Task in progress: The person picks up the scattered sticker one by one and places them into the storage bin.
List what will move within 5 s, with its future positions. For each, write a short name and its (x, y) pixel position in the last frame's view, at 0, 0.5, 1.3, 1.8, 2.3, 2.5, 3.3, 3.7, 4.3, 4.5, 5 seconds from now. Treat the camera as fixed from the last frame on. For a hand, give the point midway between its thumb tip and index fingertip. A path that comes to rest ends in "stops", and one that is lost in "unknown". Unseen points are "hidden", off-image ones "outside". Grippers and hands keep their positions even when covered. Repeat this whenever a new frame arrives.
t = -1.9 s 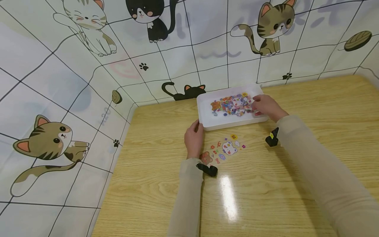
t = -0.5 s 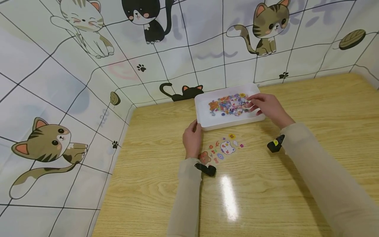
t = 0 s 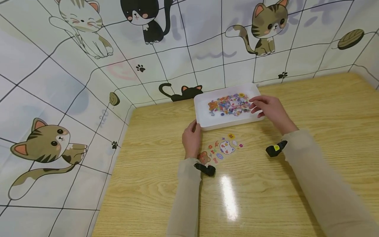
right hand: (255, 101) (254, 107) (251, 112) (244, 121) (238, 130) (237, 131) (235, 135) stops

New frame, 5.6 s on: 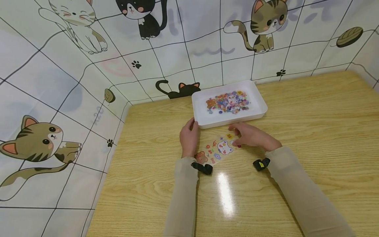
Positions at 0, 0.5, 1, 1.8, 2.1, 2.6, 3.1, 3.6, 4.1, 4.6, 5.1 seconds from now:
clear sticker sheet with bears: (218, 149) (218, 150) (218, 150) (216, 147) (216, 148) (217, 145) (219, 139) (220, 137) (223, 129) (225, 125) (227, 123)
right hand: (233, 136) (234, 139) (233, 137) (236, 139) (238, 141) (239, 137) (241, 131) (243, 128) (247, 123) (250, 120) (252, 118)

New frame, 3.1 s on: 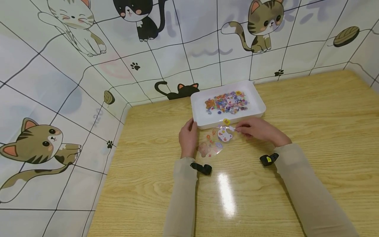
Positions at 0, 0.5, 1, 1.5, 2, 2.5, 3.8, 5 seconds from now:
clear sticker sheet with bears: (217, 139) (218, 137) (221, 129) (224, 126) (225, 123) (228, 115) (229, 103) (229, 99)
right hand: (240, 131) (241, 128) (245, 123) (248, 120) (250, 118) (253, 114) (254, 105) (253, 100)

